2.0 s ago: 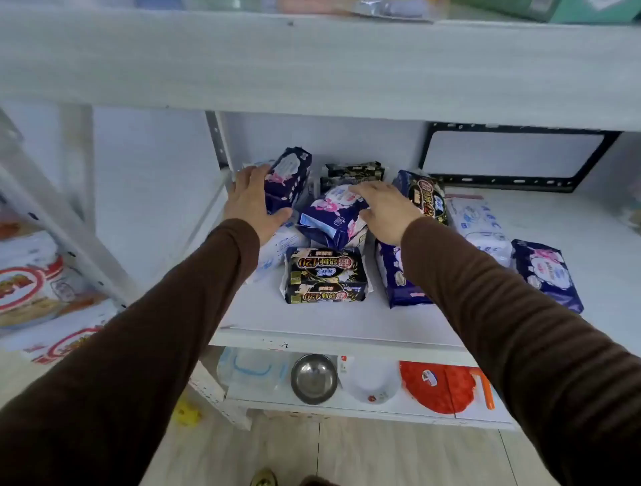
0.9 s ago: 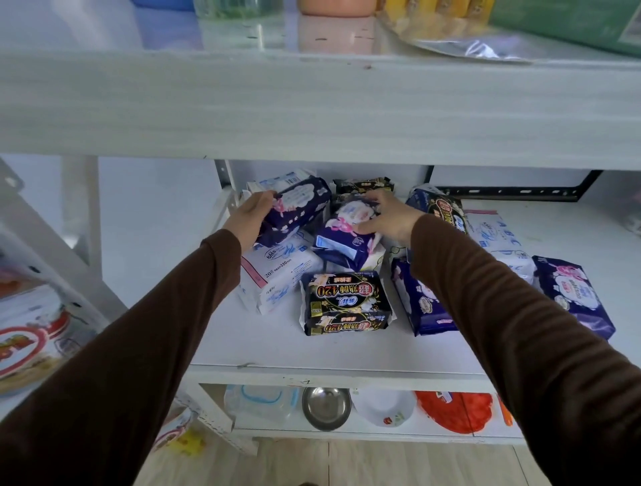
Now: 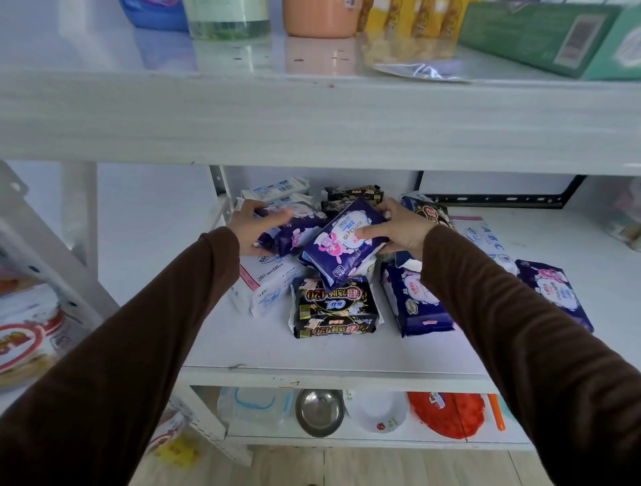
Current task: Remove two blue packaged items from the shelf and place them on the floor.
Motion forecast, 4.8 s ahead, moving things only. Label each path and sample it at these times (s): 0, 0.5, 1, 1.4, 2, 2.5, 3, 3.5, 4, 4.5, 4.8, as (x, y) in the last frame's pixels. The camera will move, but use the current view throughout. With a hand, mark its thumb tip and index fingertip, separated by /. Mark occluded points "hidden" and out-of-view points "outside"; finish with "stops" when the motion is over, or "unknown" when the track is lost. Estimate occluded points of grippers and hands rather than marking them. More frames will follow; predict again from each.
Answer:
dark blue sanitary pad pack: (291, 226) (293, 237) (259, 288) (242, 430) outside outside outside outside outside outside outside
dark blue sanitary pad pack: (346, 241) (356, 254) (330, 333) (318, 483) outside outside outside outside outside outside (241, 482)
left hand: (294, 214)/(270, 211) (282, 240)/(263, 227) (236, 294)/(227, 268) (226, 448)/(236, 409) outside outside outside outside outside outside outside
right hand: (356, 237)/(369, 215) (370, 249)/(375, 228) (355, 316)/(365, 287) (343, 456)/(355, 414) outside outside outside outside/(250, 470) outside/(253, 475) outside/(248, 477) (255, 483)/(253, 470)

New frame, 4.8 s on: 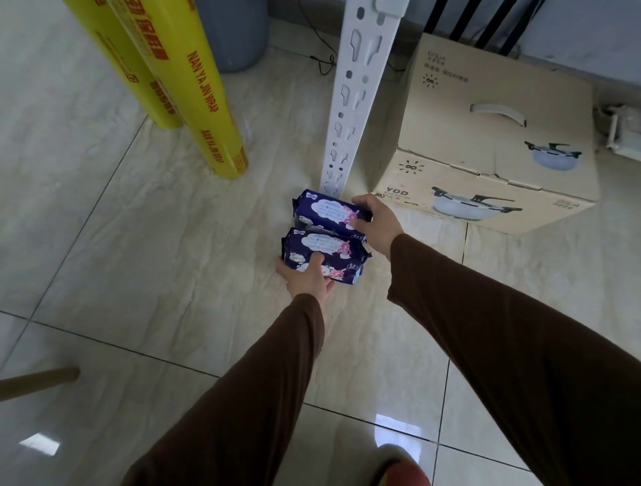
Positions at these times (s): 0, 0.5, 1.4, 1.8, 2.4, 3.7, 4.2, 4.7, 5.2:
left hand: (323, 255)/(285, 256) (323, 252)/(296, 244) (341, 233)/(270, 235) unknown
right hand: (355, 222)/(353, 205) (359, 213)/(363, 200) (555, 241)/(551, 193) unknown

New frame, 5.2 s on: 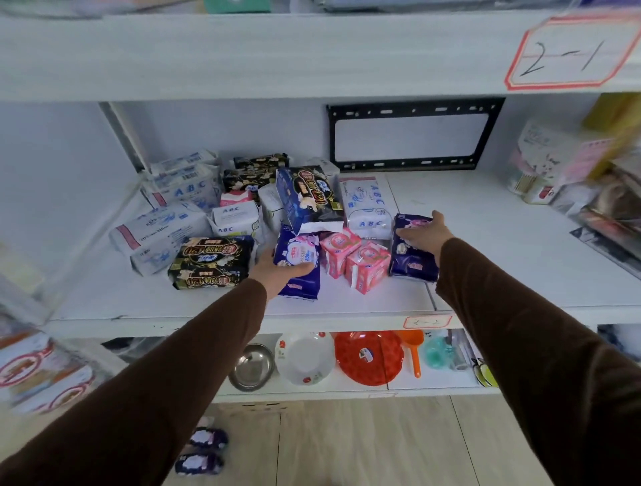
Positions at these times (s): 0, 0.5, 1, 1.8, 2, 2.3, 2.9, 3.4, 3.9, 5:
bright blue sanitary pad pack: (297, 262) (294, 270) (257, 328) outside outside outside outside outside (194, 485) (200, 474)
dark blue sanitary pad pack: (414, 246) (419, 248) (391, 307) outside outside outside outside outside outside outside
left hand: (314, 267)/(289, 256) (308, 271)/(286, 261) (258, 339)/(249, 313) outside outside outside outside outside outside/(180, 478) outside/(180, 471)
right hand: (392, 233)/(430, 213) (408, 233)/(429, 215) (386, 285)/(418, 266) outside outside outside outside outside outside outside

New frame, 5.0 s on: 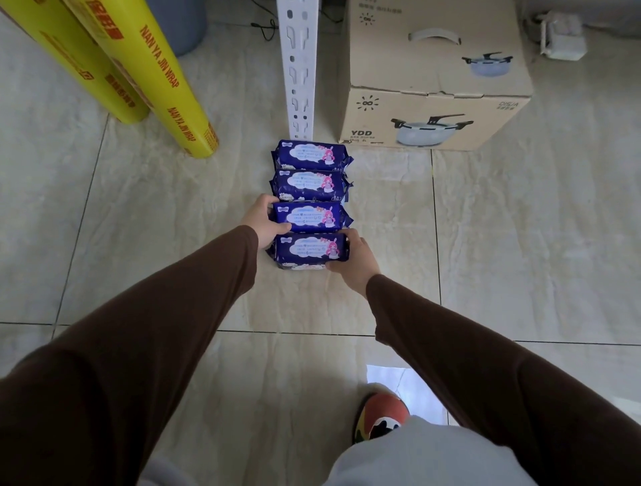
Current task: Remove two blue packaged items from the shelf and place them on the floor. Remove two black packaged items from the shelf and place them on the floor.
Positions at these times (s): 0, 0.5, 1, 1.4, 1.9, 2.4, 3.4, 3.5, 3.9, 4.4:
left hand: (289, 225)/(278, 204) (283, 226)/(266, 205) (274, 199)/(260, 124) unknown
right hand: (324, 262)/(338, 235) (335, 266)/(359, 232) (521, 204)/(547, 86) unknown

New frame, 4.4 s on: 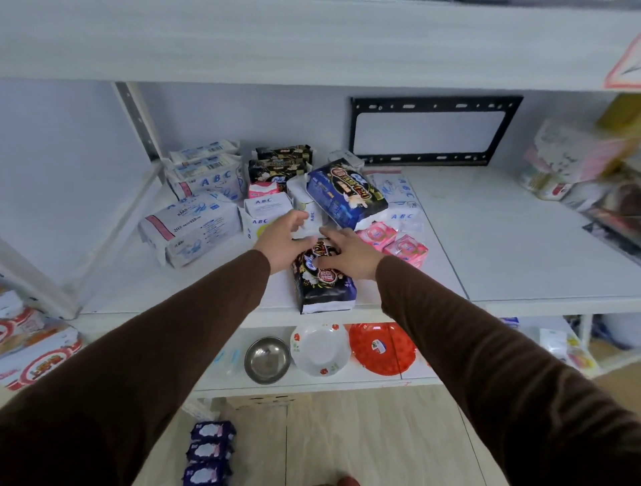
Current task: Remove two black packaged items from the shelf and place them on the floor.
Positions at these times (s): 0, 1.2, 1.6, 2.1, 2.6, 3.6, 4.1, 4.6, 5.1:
black sanitary pad pack: (322, 276) (314, 277) (306, 306) (287, 426) (244, 474) (255, 434) stops
black and blue sanitary pad pack: (347, 192) (336, 201) (296, 236) (240, 385) outside (242, 467) (251, 452) (250, 450) (246, 453)
left hand: (316, 240)/(308, 218) (336, 200)/(311, 188) (280, 246)/(278, 230) (209, 409)/(217, 385) outside (226, 482)/(227, 460) (236, 461)/(236, 446) (237, 461)/(232, 442) (233, 467)/(226, 443)
right hand: (313, 262)/(323, 228) (311, 261)/(333, 266) (319, 290)/(323, 294) (300, 405)/(309, 395) (239, 477)/(255, 460) (264, 440)/(266, 426) (264, 434)/(263, 423) (257, 435)/(260, 423) (257, 445)/(263, 427)

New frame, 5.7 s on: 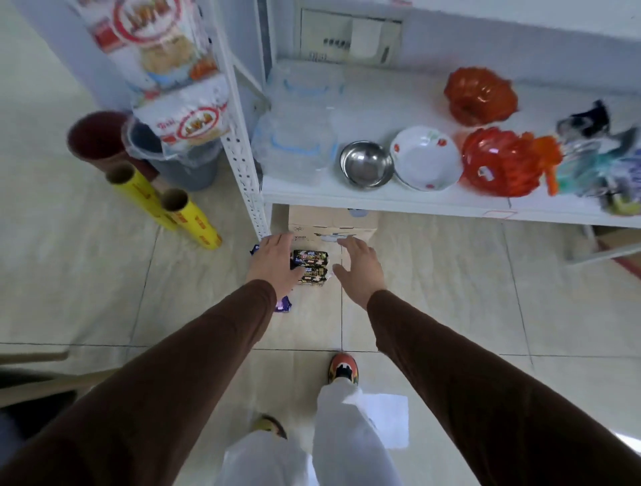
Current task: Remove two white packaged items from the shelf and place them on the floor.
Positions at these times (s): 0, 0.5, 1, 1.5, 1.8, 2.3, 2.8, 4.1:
left hand: (302, 265)/(290, 238) (388, 185)/(379, 106) outside outside outside outside outside (570, 4)/outside
right hand: (336, 265)/(339, 241) (457, 185)/(467, 132) outside outside outside outside outside outside

